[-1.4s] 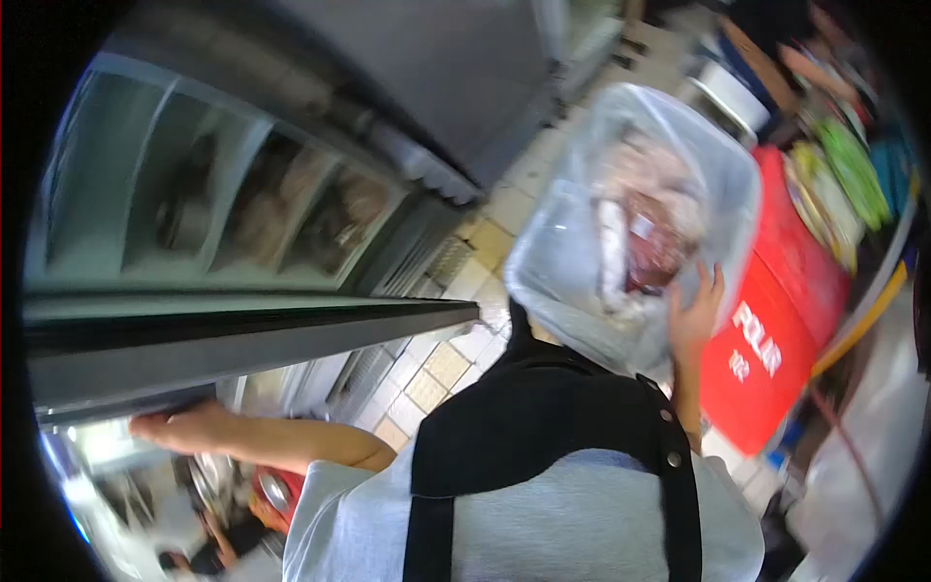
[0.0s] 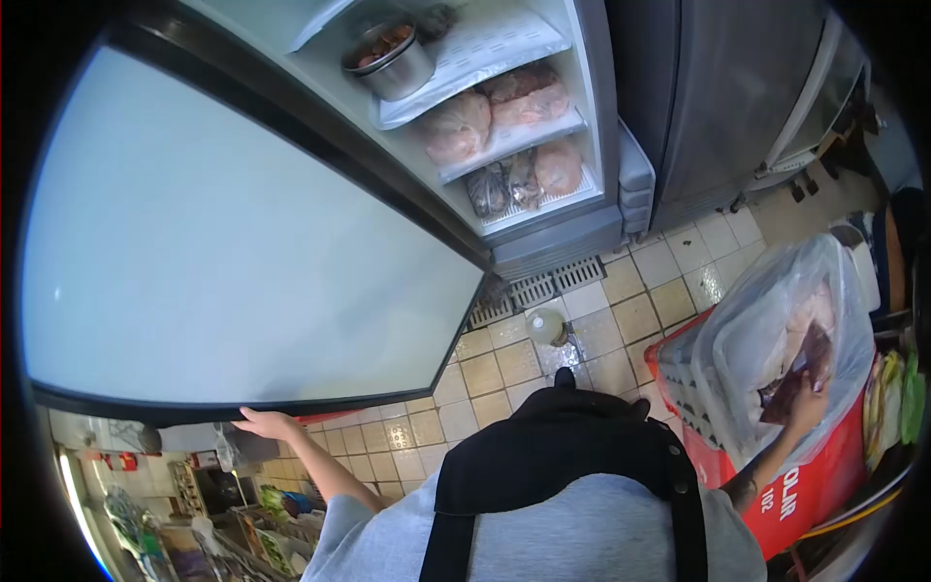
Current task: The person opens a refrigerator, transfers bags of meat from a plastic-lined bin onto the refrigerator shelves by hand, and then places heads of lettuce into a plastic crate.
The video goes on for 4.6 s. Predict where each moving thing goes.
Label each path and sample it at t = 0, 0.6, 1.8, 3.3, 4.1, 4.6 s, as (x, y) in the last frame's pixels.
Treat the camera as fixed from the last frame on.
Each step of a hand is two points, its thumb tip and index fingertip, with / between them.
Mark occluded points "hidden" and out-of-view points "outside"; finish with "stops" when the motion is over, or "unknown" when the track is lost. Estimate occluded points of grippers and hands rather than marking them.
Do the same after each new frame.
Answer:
steel refrigerator door: (233, 262) (241, 230) stops
bag of red meat: (799, 374) (652, 207) (604, 163) (560, 71) (544, 92) (544, 92)
large bag of pink meat: (529, 106) (529, 106) (529, 106) (535, 135) (530, 132) (536, 150)
bag of dark brown meat: (516, 81) (516, 81) (518, 88) (503, 89) (503, 89) (501, 103)
left hand: (240, 409)/(232, 417) (539, 146)/(532, 119) (507, 120)/(512, 115) (510, 134)/(514, 128) (499, 123)/(494, 107) (501, 104)/(486, 84)
right hand: (807, 371)/(819, 372) (657, 220)/(662, 218) (605, 170)/(610, 169) (565, 86)/(568, 80) (560, 123)/(579, 125) (559, 158)/(572, 152)

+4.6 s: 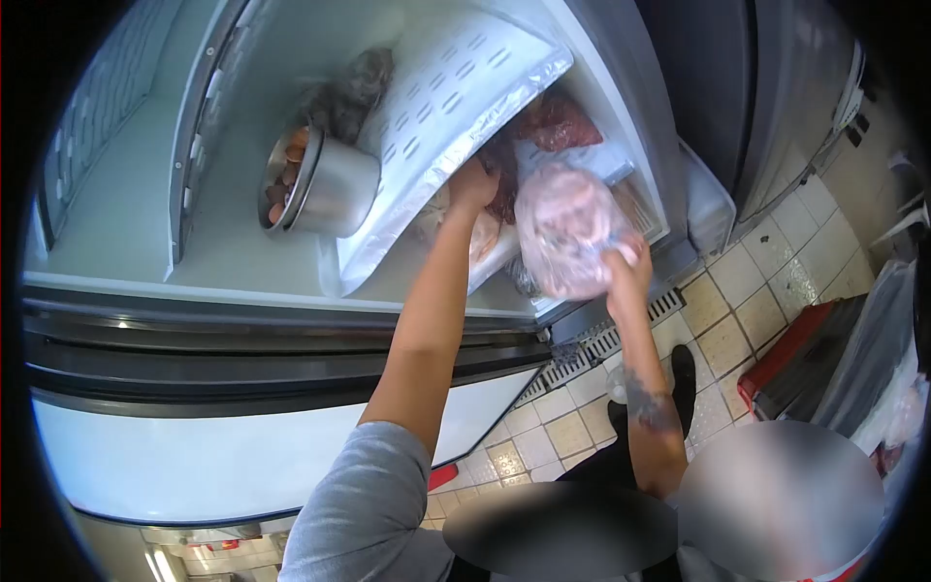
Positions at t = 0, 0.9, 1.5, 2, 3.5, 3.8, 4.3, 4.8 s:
large bag of pink meat: (570, 230) (670, 327) (226, 135) (204, 120) (203, 110) stops
bag of dark brown meat: (499, 172) (514, 169) (516, 186) stops
white bag of meat: hidden hidden hidden hidden (870, 387) (881, 404) hidden (580, 410)
left hand: (500, 173)/(470, 147) (546, 191)/(518, 159) (140, 282)/(113, 273) (218, 208)/(155, 208) (669, 308)/(644, 247) (724, 465)/(734, 422) (694, 478)/(705, 443) (567, 445)/(604, 415)
right hand: (606, 253)/(623, 231) (745, 368)/(745, 319) unknown

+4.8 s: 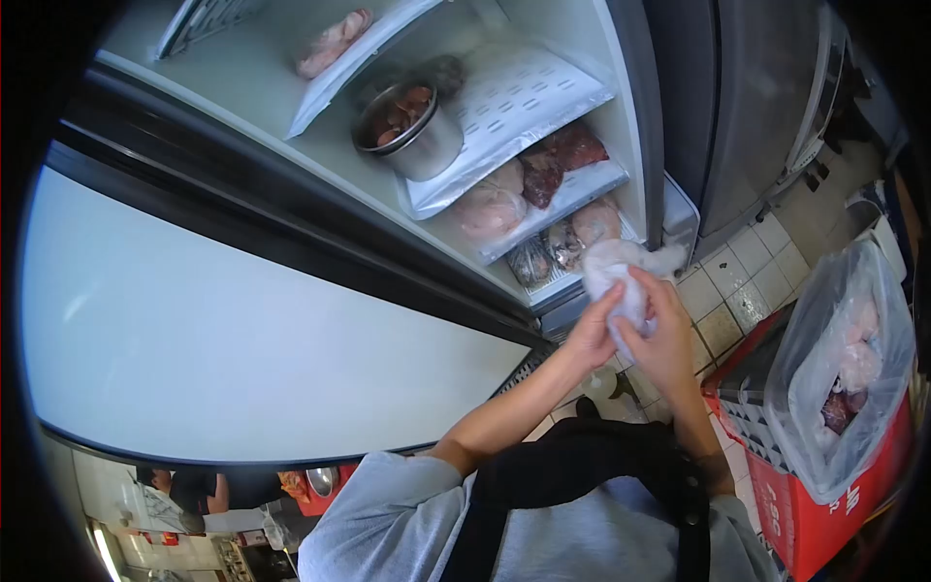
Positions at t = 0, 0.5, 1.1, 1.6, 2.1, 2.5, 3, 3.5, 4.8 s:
white bag of meat: (623, 281) (548, 115) (470, 64) (478, 53) stops
bag of pale chicken: (858, 364) (858, 364) (858, 364) (858, 364) (851, 366) (852, 367) (771, 315) (585, 281) (559, 168)
left hand: (623, 292)/(638, 283) (495, 97)/(498, 99) (502, 129)/(491, 115) (504, 131)/(497, 118) (590, 227)/(583, 200) (701, 362)/(702, 348) (734, 296)/(759, 328) (572, 280)/(587, 282) (555, 172)/(545, 167)
right hand: (624, 321)/(640, 274) (555, 105)/(576, 82) (448, 72)/(450, 62) (748, 221)/(747, 206) (855, 353)/(866, 354) (867, 362)/(873, 365) (772, 325)/(779, 343) (605, 327)/(611, 322) (603, 374)/(606, 371)

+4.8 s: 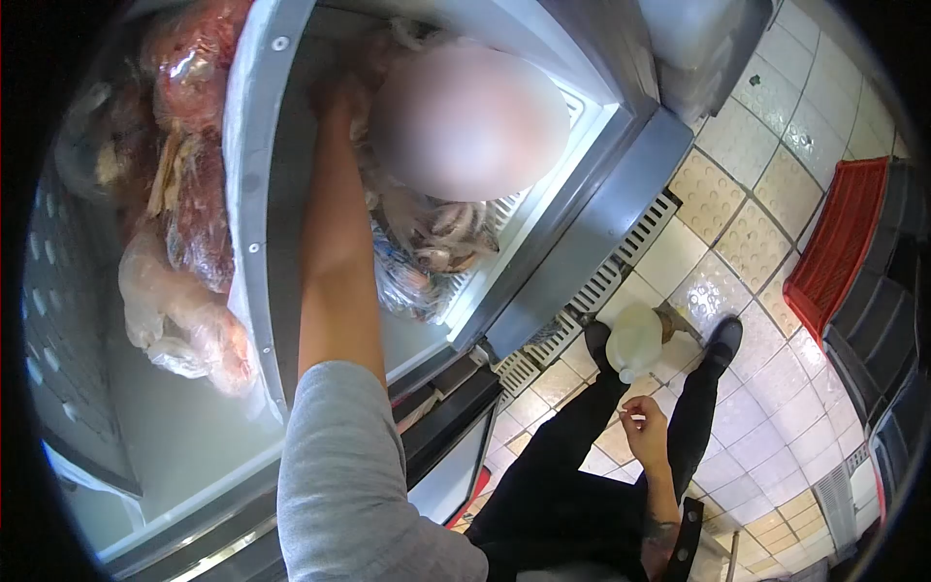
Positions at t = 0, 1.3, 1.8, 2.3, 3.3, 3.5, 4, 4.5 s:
left hand: (356, 80)/(340, 84) (548, 482)/(531, 424) unknown

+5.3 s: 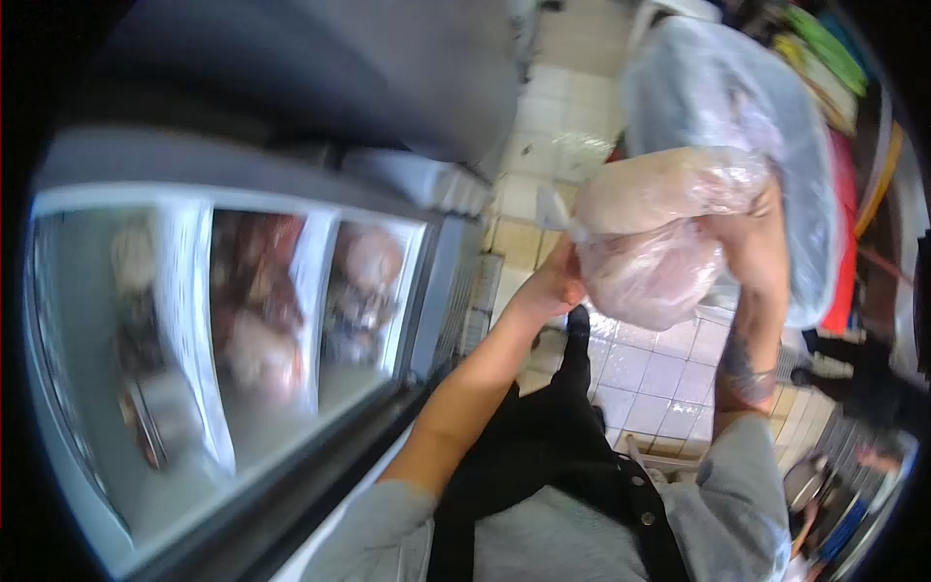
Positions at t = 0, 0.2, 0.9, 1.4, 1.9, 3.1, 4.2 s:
plump bag of pale chicken: (658, 233) (501, 278) (303, 316) (296, 269) hidden hidden hidden
bag of pale chicken: hidden hidden hidden hidden hidden (730, 122) (376, 311)
left hand: (568, 296)/(604, 211) (465, 307)/(504, 273) (313, 316)/(288, 310) (298, 297)/(276, 294) (332, 328)/(307, 321) (456, 357)/(448, 339) (358, 323)/(366, 307)
right hand: (692, 211)/(684, 180) (497, 256)/(503, 238) (497, 347)/(497, 341) (501, 364)/(500, 357) (696, 268)/(692, 264) (733, 119)/(736, 111) (468, 356)/(456, 334)

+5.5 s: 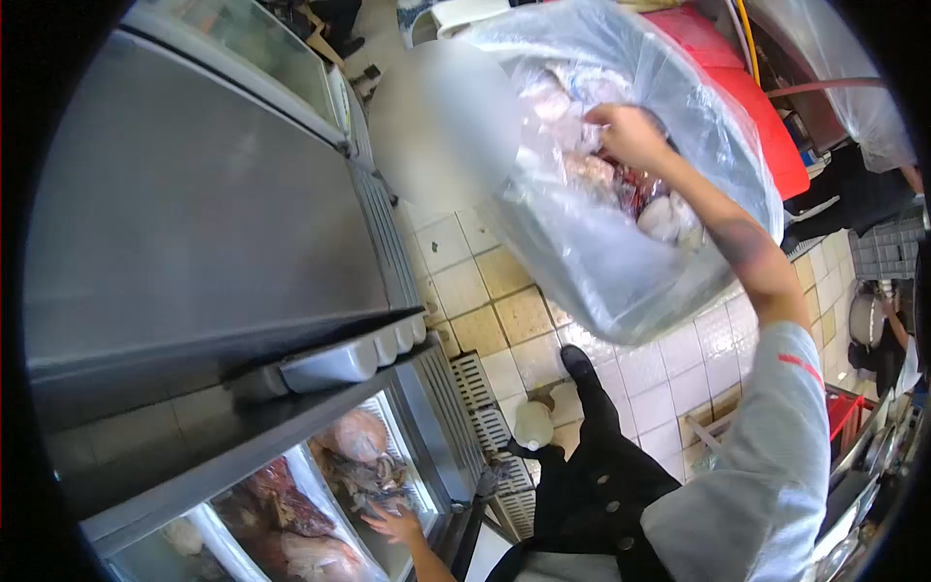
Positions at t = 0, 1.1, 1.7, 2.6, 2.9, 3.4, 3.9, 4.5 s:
bag of pale chicken with blue print: (579, 131) (582, 113) (426, 486) (302, 453) hidden hidden hidden hidden
clear bag of mottled meat: (591, 175) (591, 175) hidden hidden hidden (589, 173) (580, 179) (632, 145)
left hand: (398, 504)/(369, 504) (498, 425)/(502, 406) (424, 485)/(437, 455) (288, 461)/(280, 466) (318, 452)/(301, 459) (418, 506)/(390, 503) (464, 510)/(444, 500) (505, 500)/(461, 466)
right hand: (606, 130)/(589, 116) (582, 60)/(589, 57) (475, 516)/(472, 518) (523, 435)/(511, 431) (508, 434)/(495, 429) (607, 172)/(603, 155) (575, 202)/(562, 174) (626, 115)/(618, 91)

